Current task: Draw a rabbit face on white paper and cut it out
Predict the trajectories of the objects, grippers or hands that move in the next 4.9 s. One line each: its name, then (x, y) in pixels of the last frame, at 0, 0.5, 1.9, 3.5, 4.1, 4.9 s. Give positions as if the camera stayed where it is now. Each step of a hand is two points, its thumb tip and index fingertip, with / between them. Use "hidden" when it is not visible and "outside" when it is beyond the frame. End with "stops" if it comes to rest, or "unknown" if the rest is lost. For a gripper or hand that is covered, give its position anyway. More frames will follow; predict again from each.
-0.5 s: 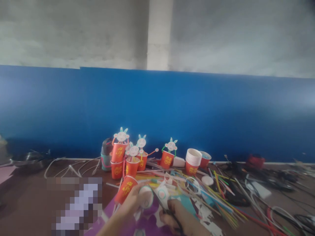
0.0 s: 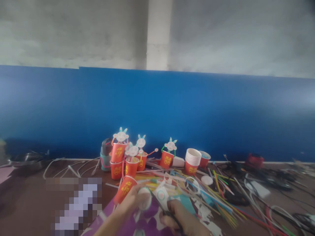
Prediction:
black-handled scissors: (165, 211) (164, 212) (164, 214) (172, 197) (160, 201) (163, 201)
white paper with green drawings: (161, 195) (161, 196) (160, 197) (154, 184) (152, 183) (155, 186)
round paper rabbit face: (144, 198) (143, 200) (143, 204) (158, 221) stops
left hand: (151, 195)/(149, 195) (150, 197)/(147, 195) (148, 202)/(147, 200) (147, 182)/(143, 187) (151, 185)/(148, 191) (154, 191)/(153, 199)

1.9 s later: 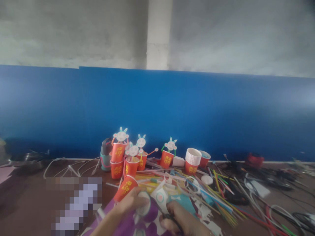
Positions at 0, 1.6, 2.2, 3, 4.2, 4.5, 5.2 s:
black-handled scissors: (164, 214) (172, 197) (160, 201) (163, 201) stops
white paper with green drawings: (160, 197) (154, 183) (152, 182) (156, 186) stops
round paper rabbit face: (143, 203) (159, 220) stops
left hand: (148, 202)/(147, 199) (147, 181)/(143, 186) (151, 185)/(148, 191) (154, 190)/(153, 199) (155, 190)/(153, 198) (154, 190)/(151, 197) (154, 189)/(150, 197)
right hand: (165, 225)/(165, 223) (163, 200)/(163, 194) (153, 212)/(157, 213) (155, 207)/(156, 210) (158, 201)/(161, 212) stops

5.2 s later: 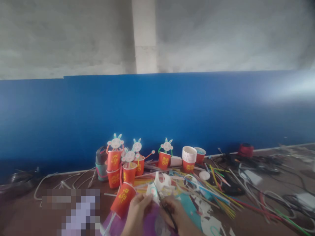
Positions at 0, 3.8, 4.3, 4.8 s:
right hand: (157, 206)/(163, 215) (156, 210)/(160, 219) (157, 211)/(167, 219) (159, 214)/(161, 213)

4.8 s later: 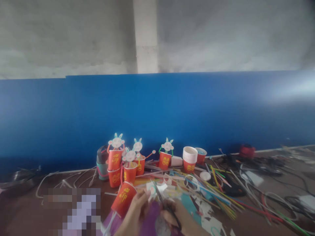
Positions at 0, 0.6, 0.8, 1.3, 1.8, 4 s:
left hand: (152, 190)/(150, 197) (157, 194)/(154, 201) (157, 194)/(155, 202) (157, 194)/(154, 202) (157, 193)/(152, 203) (155, 193)/(154, 200)
right hand: (159, 214)/(161, 213) (158, 213)/(159, 206) (162, 210)/(160, 206) (161, 211)/(160, 205) (159, 214)/(158, 207) unknown

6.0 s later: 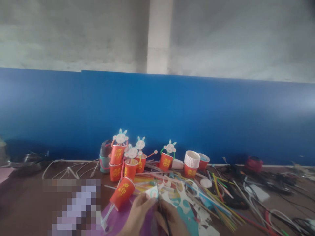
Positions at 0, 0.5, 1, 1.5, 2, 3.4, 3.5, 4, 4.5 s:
left hand: (156, 198)/(151, 205) (156, 197)/(151, 204) (155, 196)/(148, 203) (154, 195)/(148, 202) (155, 195)/(148, 200) (152, 191)/(146, 198) (152, 192)/(146, 199) (153, 192)/(154, 195) (152, 193)/(150, 198)
right hand: (154, 212)/(152, 215) (154, 218)/(153, 216) (156, 211)/(152, 214) (154, 212)/(152, 217) (152, 209)/(155, 219) (156, 207)/(157, 221) (155, 208)/(157, 221) (154, 215)/(155, 221) (152, 215)/(153, 223)

